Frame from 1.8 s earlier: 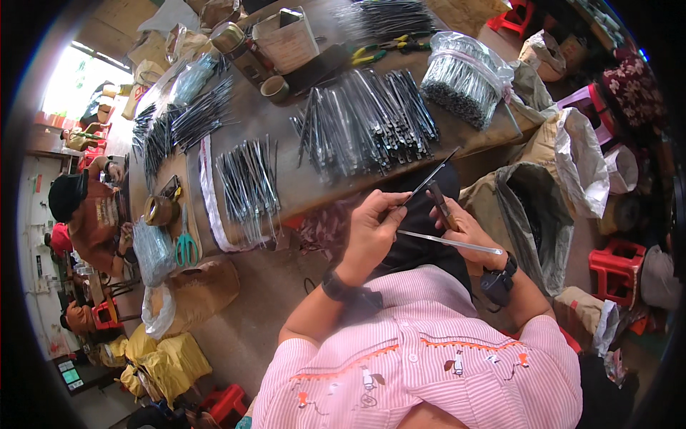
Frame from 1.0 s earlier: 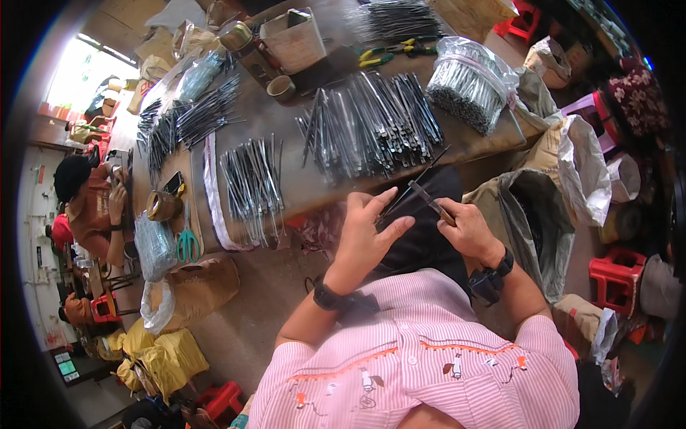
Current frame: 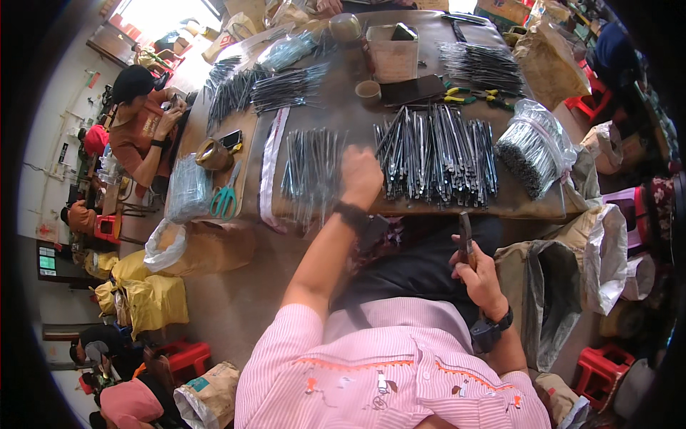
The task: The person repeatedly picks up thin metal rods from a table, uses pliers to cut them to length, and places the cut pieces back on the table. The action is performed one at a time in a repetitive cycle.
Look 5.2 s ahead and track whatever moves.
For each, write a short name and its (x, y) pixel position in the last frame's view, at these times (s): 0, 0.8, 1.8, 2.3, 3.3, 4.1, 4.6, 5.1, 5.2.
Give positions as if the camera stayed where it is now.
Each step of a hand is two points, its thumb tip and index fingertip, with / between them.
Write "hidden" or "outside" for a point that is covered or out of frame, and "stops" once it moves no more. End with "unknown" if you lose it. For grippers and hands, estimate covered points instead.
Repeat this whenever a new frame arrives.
brown-handled pliers: (465, 239) (537, 228) (545, 194) (554, 197) (550, 218) (537, 223) (510, 234) stops
flat metal rod: hidden (373, 163) (411, 183) (403, 186) (397, 191) (422, 192) (442, 207) (430, 215) (437, 216)
thin metal rod: hidden hidden hidden hidden (544, 201) (532, 214) (490, 228) (474, 229) (472, 232)
left hand: (376, 163)/(367, 154) (367, 193)/(365, 189) (401, 212)/(400, 208) (393, 214)/(393, 210) (389, 220)/(389, 215) (410, 230)/(412, 222) (447, 244)/(445, 232) (439, 243)/(439, 232) (441, 252)/(444, 239)
right hand: (461, 265)/(454, 238) (544, 224)/(535, 215) (534, 200)/(533, 203) (540, 198)/(539, 201) (545, 207)/(542, 209) (533, 211)/(531, 209) (489, 226)/(493, 223) (495, 220)/(497, 213) (494, 221)/(495, 215)

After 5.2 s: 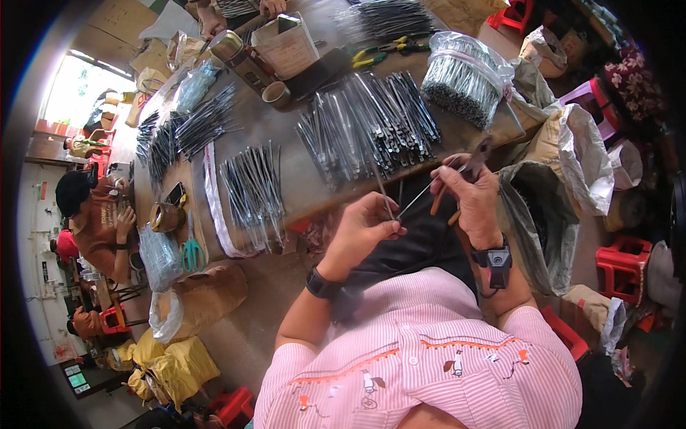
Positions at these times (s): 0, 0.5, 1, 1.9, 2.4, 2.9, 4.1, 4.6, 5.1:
brown-handled pliers: (468, 174) (449, 181) (432, 189) (435, 182) (434, 184) (434, 186) (457, 217) (461, 204) (459, 203)
flat metal rod: (382, 189) (404, 176) (403, 209) (393, 190) (391, 192) (393, 194) (457, 239) (459, 232) (470, 238)
thin metal rod: (423, 191) (412, 222) (409, 209) (415, 195) (413, 197) (416, 203) (432, 188) (431, 192) (439, 189)
left hand: (400, 224)/(398, 209) (414, 236)/(417, 217) (399, 214)/(395, 215) (401, 224)/(401, 212) (398, 225)/(398, 217) (401, 224)/(402, 218) (407, 219)/(410, 209) (413, 221)/(411, 216) (419, 222)/(421, 216)
right hand: (442, 171)/(442, 164) (427, 191)/(428, 184) (412, 204)/(411, 197) (420, 181)/(418, 174) (417, 187)/(414, 178) (421, 191)/(414, 180) (468, 197)/(456, 205) (437, 206)/(433, 198) (431, 200)/(424, 203)

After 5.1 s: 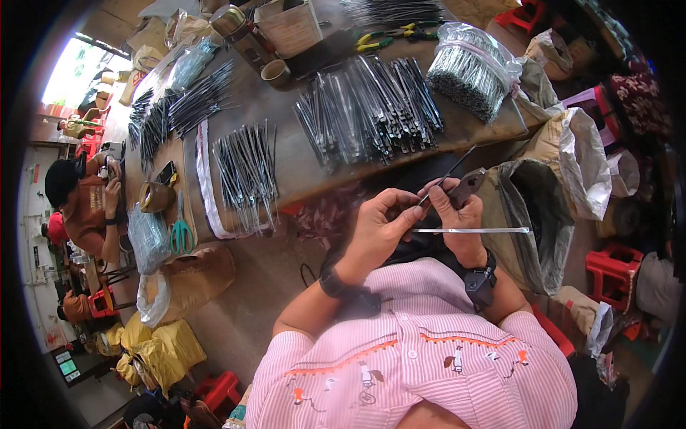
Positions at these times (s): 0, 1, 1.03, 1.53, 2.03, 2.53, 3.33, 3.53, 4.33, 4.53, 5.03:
brown-handled pliers: (461, 194) (438, 212) (438, 212) (435, 204) (412, 187) (436, 179) (456, 177) (495, 163) (505, 141) (513, 158) (508, 145)
flat metal rod: (469, 231) (458, 237) (458, 237) (455, 222) (363, 171) hidden hidden hidden hidden hidden hidden
thin metal rod: (442, 179) (435, 178) (435, 179) (426, 180) (368, 160) hidden hidden hidden hidden hidden hidden
flat metal rod: hidden hidden hidden hidden hidden hidden hidden (314, 130) (299, 147) (276, 157) (320, 156)
thin metal rod: hidden hidden hidden hidden hidden hidden hidden hidden (492, 132) (511, 121) (495, 132)
left hand: (419, 211)/(421, 205) (405, 209)/(413, 195) (406, 209)/(414, 195) (406, 209)/(410, 198) (356, 193)/(353, 180) (269, 187)/(259, 182) (321, 150)/(318, 154) (310, 150)/(310, 151) (299, 181)/(302, 164) (283, 196)/(283, 180) (313, 201)/(315, 189)
right hand: (432, 189)/(425, 192) (442, 239)/(428, 198) (443, 238)/(429, 197) (449, 222)/(444, 210) (426, 210)/(414, 185) (438, 207)/(423, 183) (455, 200)/(444, 192) (498, 162)/(483, 161) (495, 128)/(490, 131) (519, 137)/(515, 138) (499, 134)/(496, 136)

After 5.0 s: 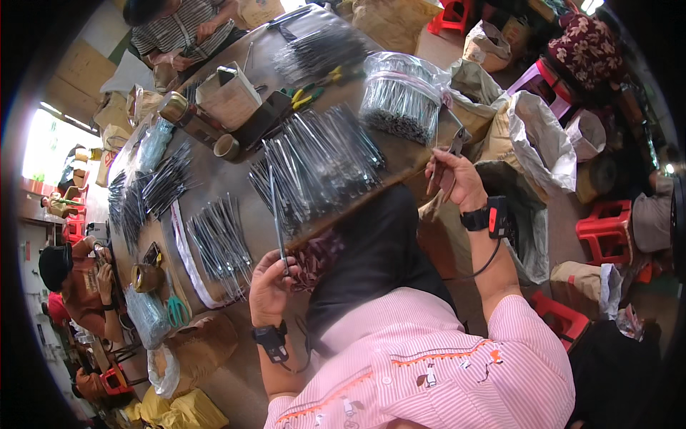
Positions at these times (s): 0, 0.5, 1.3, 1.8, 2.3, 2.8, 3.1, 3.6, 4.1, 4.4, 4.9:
brown-handled pliers: (450, 159) (406, 195) (391, 198) (389, 200) (403, 213) (394, 231) (392, 231) (376, 225) (360, 226) (346, 223) (372, 210)
flat metal rod: (278, 220) (329, 213) (340, 212) (343, 224) (377, 297) (388, 310) (394, 312) (348, 238) (327, 219) (303, 226) hidden
thin metal rod: (435, 150) (379, 213) (368, 222) (370, 213) (363, 208) (374, 207) (376, 209) (353, 210) (335, 206) (305, 212) hidden
left hand: (281, 262)/(280, 250) (355, 249)/(349, 237) (359, 261)/(355, 246) (347, 237)/(353, 237) (351, 241)/(355, 230) (354, 242)/(359, 224) (360, 243)/(364, 230) (339, 261)/(336, 235) (316, 266)/(303, 244) (304, 255)/(296, 242) (229, 263)/(223, 262)
right hand: (439, 152)/(437, 154) (382, 207)/(385, 200) (374, 210)/(370, 201) (369, 213)/(367, 207) (403, 199)/(387, 204) (405, 254)/(381, 227) (407, 242)/(398, 233) (393, 241)/(387, 233) (373, 238)/(370, 230) (366, 240)/(361, 231) (382, 232)/(365, 223)

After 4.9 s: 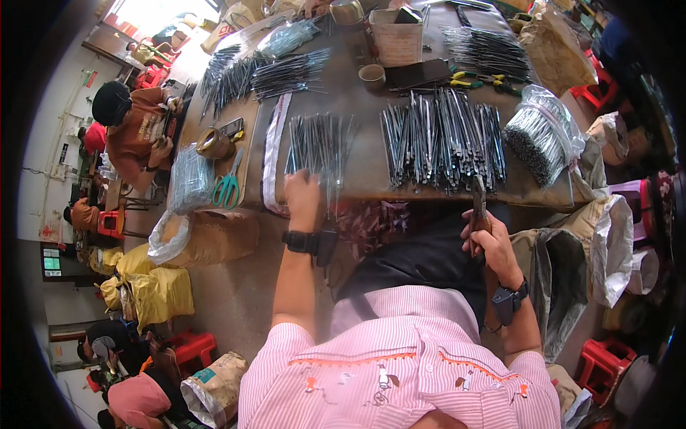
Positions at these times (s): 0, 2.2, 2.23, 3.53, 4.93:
brown-handled pliers: (479, 210) (560, 183) (559, 180) (537, 211) (501, 216)
flat metal rod: hidden (390, 156) (392, 156) hidden (460, 197)
thin metal rod: hidden hidden hidden (523, 207) (458, 241)
left hand: (313, 176)/(306, 172) (381, 170)/(386, 166) (382, 171)/(388, 167) (426, 216)/(426, 203) (458, 237)/(463, 233)
right hand: (477, 234)/(466, 218) (551, 192)/(555, 189) (552, 190)/(555, 187) (533, 203)/(531, 200) (482, 213)/(481, 207)

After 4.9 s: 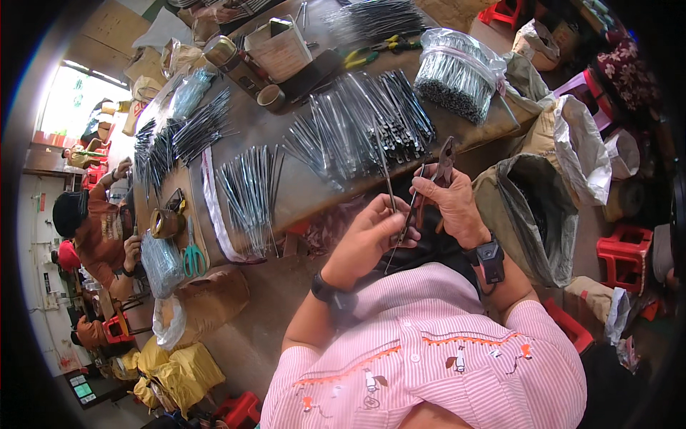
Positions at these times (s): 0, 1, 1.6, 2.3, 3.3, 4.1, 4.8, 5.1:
brown-handled pliers: (439, 175) (433, 204) (425, 206) (405, 189) hidden hidden hidden hidden
flat metal rod: (387, 177) (439, 234) (441, 223) hidden hidden hidden hidden hidden
thin metal rod: (405, 220) (416, 181) (414, 181) hidden hidden hidden hidden hidden
left hand: (401, 217)/(406, 210) (392, 210)/(397, 198) (395, 212)/(398, 201) (294, 206)/(288, 201) (332, 197)/(352, 199) (346, 211)/(362, 220) (352, 219)/(366, 230) (350, 220)/(364, 232)
right hand: (418, 182)/(416, 175) (439, 242)/(421, 204) (442, 224)/(425, 199) (419, 212)/(402, 185) (339, 375)/(311, 377) (319, 326)/(295, 314) (328, 302)/(311, 288) (329, 301)/(311, 286)

